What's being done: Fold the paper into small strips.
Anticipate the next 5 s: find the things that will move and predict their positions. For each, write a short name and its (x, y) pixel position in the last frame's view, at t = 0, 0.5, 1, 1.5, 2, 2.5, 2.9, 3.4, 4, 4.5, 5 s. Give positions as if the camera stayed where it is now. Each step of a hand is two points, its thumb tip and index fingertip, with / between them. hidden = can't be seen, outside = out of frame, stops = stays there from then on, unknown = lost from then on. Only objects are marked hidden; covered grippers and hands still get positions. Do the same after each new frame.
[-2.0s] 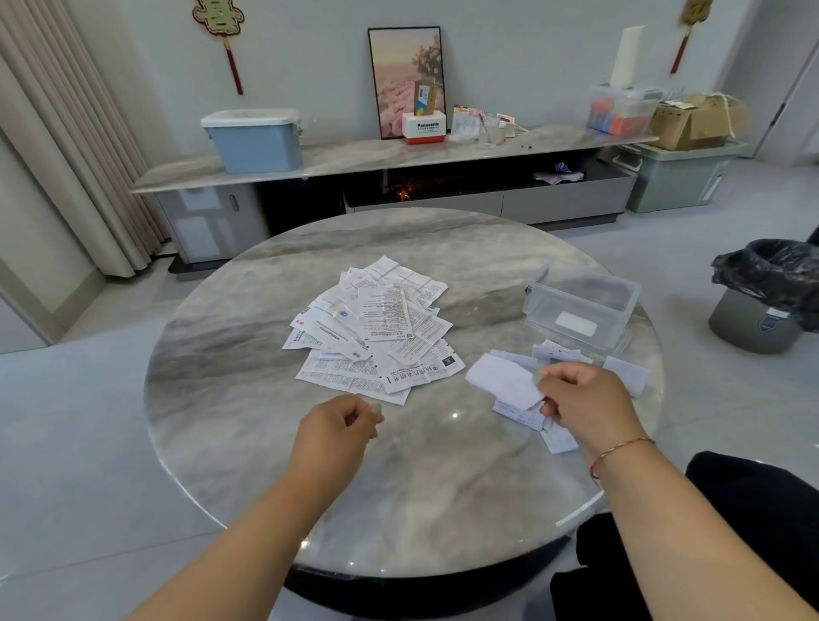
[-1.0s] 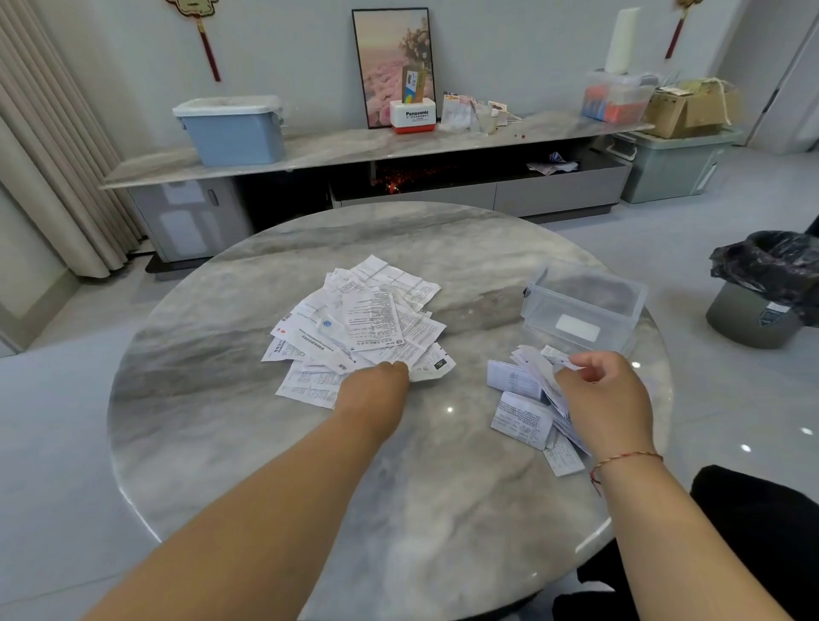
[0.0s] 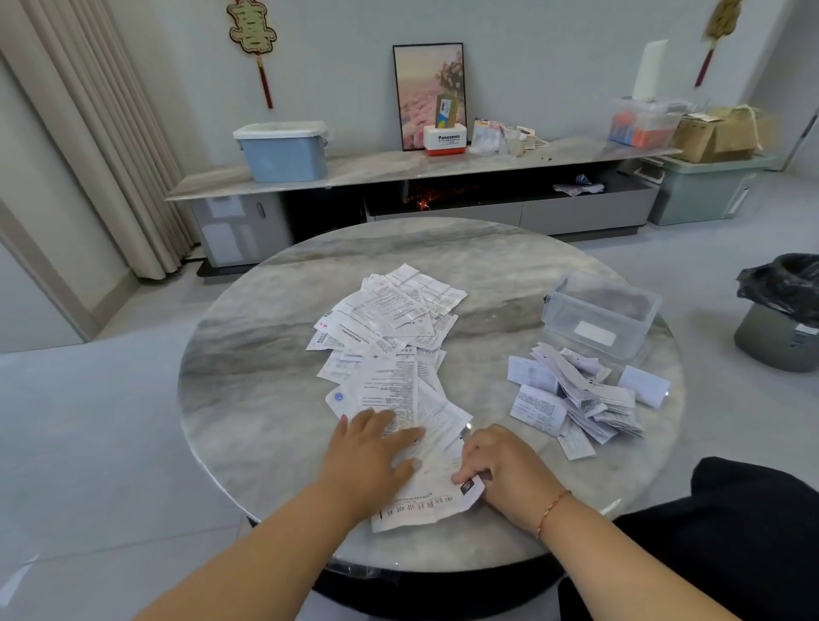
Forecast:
long printed leaflet with QR code: (425, 467) (413, 444) (445, 468) (443, 477) (445, 495) (451, 474) (442, 475) (434, 473) (442, 449) (439, 469) (412, 442)
small printed leaflet: (383, 391) (329, 379) (302, 382) stops
printed leaflet with blue logo: (409, 410) (385, 389) (354, 398) stops
left hand: (418, 456)/(420, 420) (373, 433)/(384, 404) (420, 506)/(411, 465) (435, 539)/(423, 495) (417, 546)/(422, 531) (445, 543)/(452, 498) (422, 506)/(425, 506) (432, 473)/(403, 455) (426, 464)/(435, 447) (430, 452)/(430, 458) (390, 420)/(392, 435)
right hand: (470, 483)/(441, 472) (475, 482)/(448, 483) (476, 449)/(468, 427) (443, 523)/(451, 444) (478, 538)/(457, 492) (471, 485)/(487, 447) (463, 521)/(457, 469) (439, 477)/(452, 446) (455, 433)/(446, 440) (436, 453)/(436, 457) (478, 440)/(473, 448)

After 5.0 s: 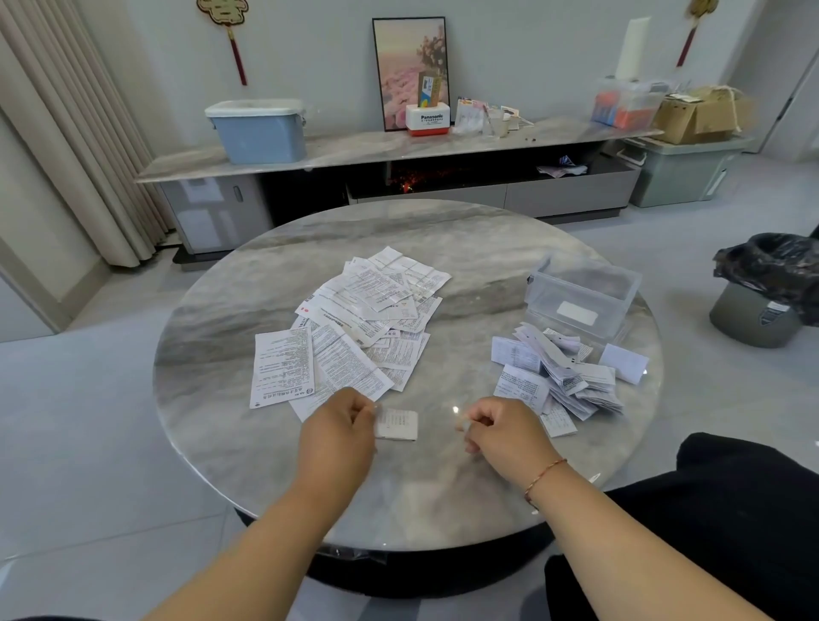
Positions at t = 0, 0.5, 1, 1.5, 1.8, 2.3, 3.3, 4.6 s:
long printed leaflet with QR code: (394, 424) (473, 403) (488, 383) (497, 377) stops
small printed leaflet: (283, 366) (283, 366) (282, 361) (280, 364) (325, 354) (429, 459) (431, 455) (439, 428)
left hand: (372, 402)/(374, 417) (338, 400)/(327, 391) (324, 396)/(316, 376) (282, 393)/(279, 405) (300, 401)/(303, 412) (405, 457)/(404, 430) (414, 474)/(418, 460) (392, 413)/(392, 423)
right hand: (461, 420)/(456, 427) (492, 401)/(503, 402) (463, 411)/(477, 393) (451, 422)/(458, 419) (442, 440)/(446, 408) (440, 462)/(447, 418) (432, 467)/(436, 439) (460, 413)/(460, 420)

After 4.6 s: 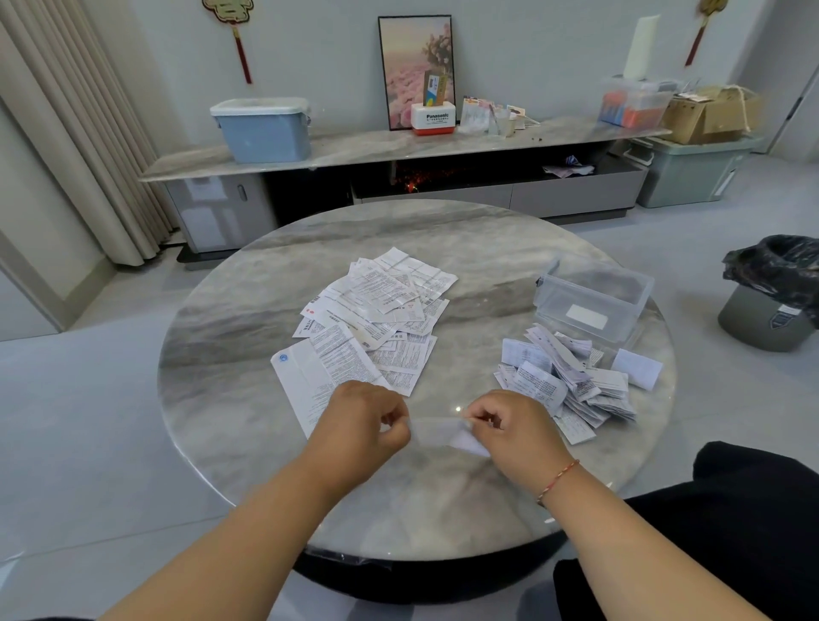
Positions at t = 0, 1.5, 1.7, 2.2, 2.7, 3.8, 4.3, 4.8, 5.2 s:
small printed leaflet: (448, 435) (481, 373) stops
printed leaflet with blue logo: (329, 374) (436, 454) (431, 453) (435, 460) (442, 465) (426, 465) (425, 466) (442, 432) (484, 388)
left hand: (400, 420)/(400, 430) (397, 459)/(398, 431) (426, 521)/(431, 502) (412, 472)/(407, 439) (441, 512)/(436, 497) (417, 475)/(415, 445) (409, 487)/(409, 471) (396, 419)/(396, 399) (386, 340)/(373, 319)
right hand: (469, 420)/(469, 427) (454, 457)/(474, 403) (440, 467)/(469, 427) (444, 457)/(451, 417) (440, 469)/(453, 447) (430, 471)/(453, 438) (463, 455)/(454, 430) (409, 476)/(430, 488) (458, 422)/(469, 375)

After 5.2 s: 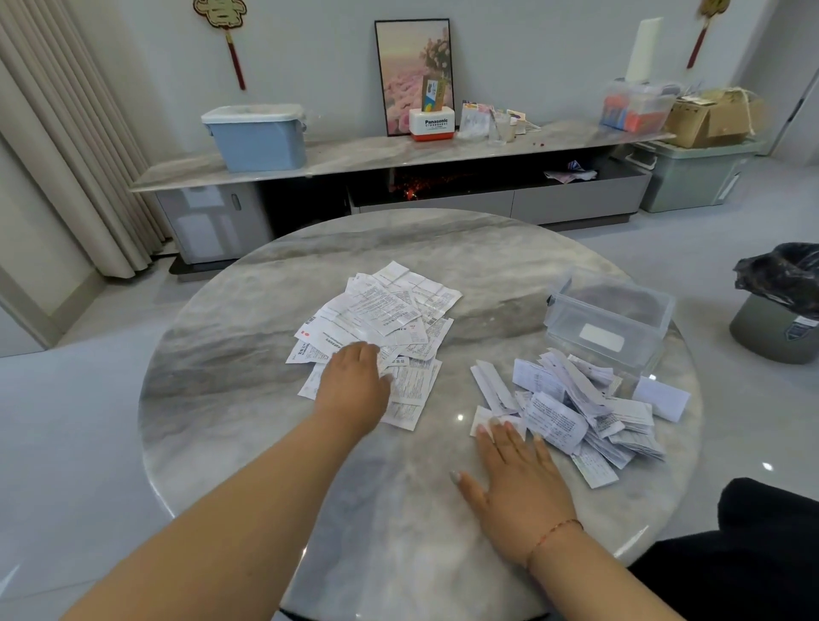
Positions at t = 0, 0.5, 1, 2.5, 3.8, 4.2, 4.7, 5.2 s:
small white leaflet with diagrams: (425, 338) (419, 337) (414, 385) (429, 532) (462, 474) (497, 418) (512, 444) (512, 444)
small white leaflet with text: (380, 311) (380, 311) (380, 311) (380, 311) (380, 311) (380, 311) (398, 414) (425, 499)
left hand: (388, 367)/(373, 343) (377, 331)/(379, 325) (393, 439)/(395, 428) (414, 553)/(412, 533) (386, 400)/(376, 383) (402, 372)/(386, 351) (377, 450)/(392, 455) (353, 499)/(376, 481)
right hand: (471, 473)/(479, 408) (445, 429)/(448, 431) (447, 455)/(464, 407) (415, 542)/(450, 493) (427, 538)/(440, 503) (457, 469)/(466, 444) (458, 478)/(471, 418) (451, 498)/(464, 439)

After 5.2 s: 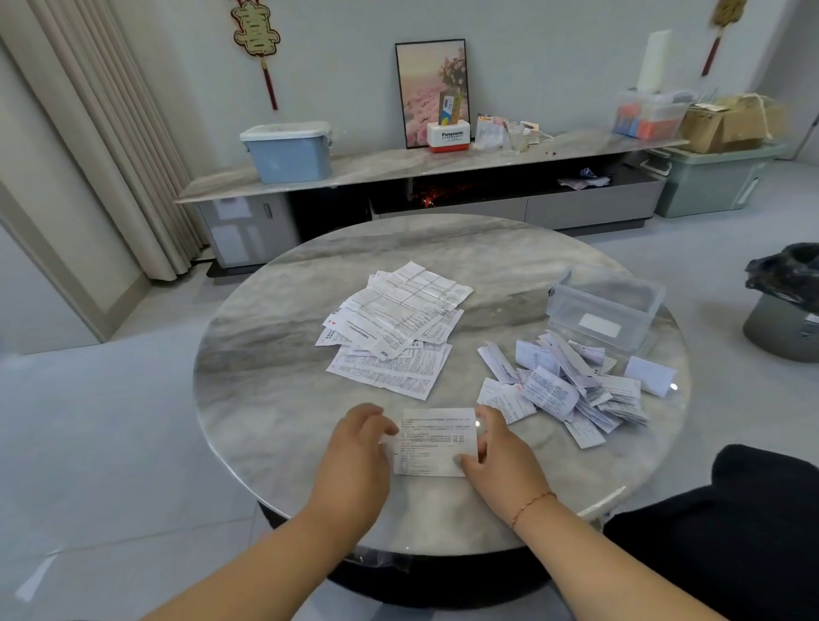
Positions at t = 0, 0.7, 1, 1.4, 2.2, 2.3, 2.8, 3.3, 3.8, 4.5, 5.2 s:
small white leaflet with text: (433, 442) (455, 460) (435, 456) (441, 452) (433, 455) (433, 456) (440, 443) (461, 435) (492, 397) (500, 431) (500, 431)
large creased printed leaflet: (399, 309) (399, 309) (399, 309) (399, 309) (399, 309) (399, 309) (399, 309) (399, 309) (399, 310) (413, 417) (402, 433)
left hand: (373, 449)/(393, 434) (430, 491)/(439, 479) (420, 474)/(405, 492) (437, 493)/(438, 469) (432, 469)/(411, 445) (429, 469)/(416, 444) (422, 455)/(413, 453) (403, 382)/(397, 367) (382, 364)/(383, 369) (375, 449)/(370, 411) (390, 502)/(397, 494)
right hand: (457, 452)/(468, 405) (476, 493)/(449, 447) (444, 459)/(473, 463) (452, 452)/(475, 464) (428, 465)/(449, 443) (432, 462)/(451, 435) (439, 498)/(421, 474) (430, 483)/(442, 481) (466, 430)/(476, 428) (448, 442)/(463, 463) (438, 434)/(450, 422)

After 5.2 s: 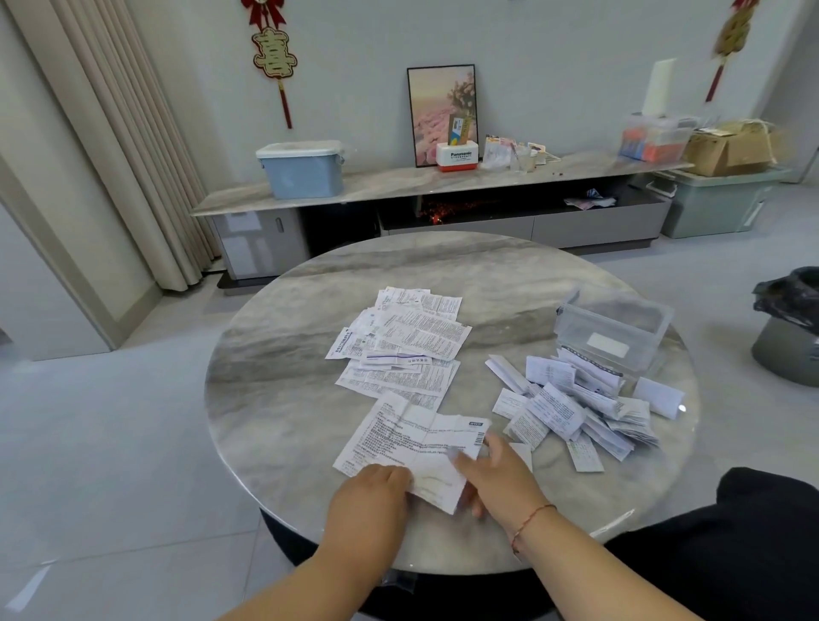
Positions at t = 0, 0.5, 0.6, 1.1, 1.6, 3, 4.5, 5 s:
large creased printed leaflet: (412, 448) (423, 470) (417, 465) (407, 464) (438, 479) (450, 512) (435, 502) (432, 486)
left hand: (399, 518)/(405, 511) (381, 510)/(380, 508) (380, 492)/(372, 491) (423, 518)/(421, 483) (418, 507)/(420, 496) (420, 511)/(420, 515) (421, 523)/(414, 513) (407, 504)/(407, 508)
right hand: (447, 450)/(459, 439) (482, 525)/(455, 456) (461, 491)/(460, 450) (452, 461)/(469, 443) (466, 509)/(453, 483) (470, 504)/(461, 505) (441, 511)/(429, 492) (442, 489)/(440, 497)

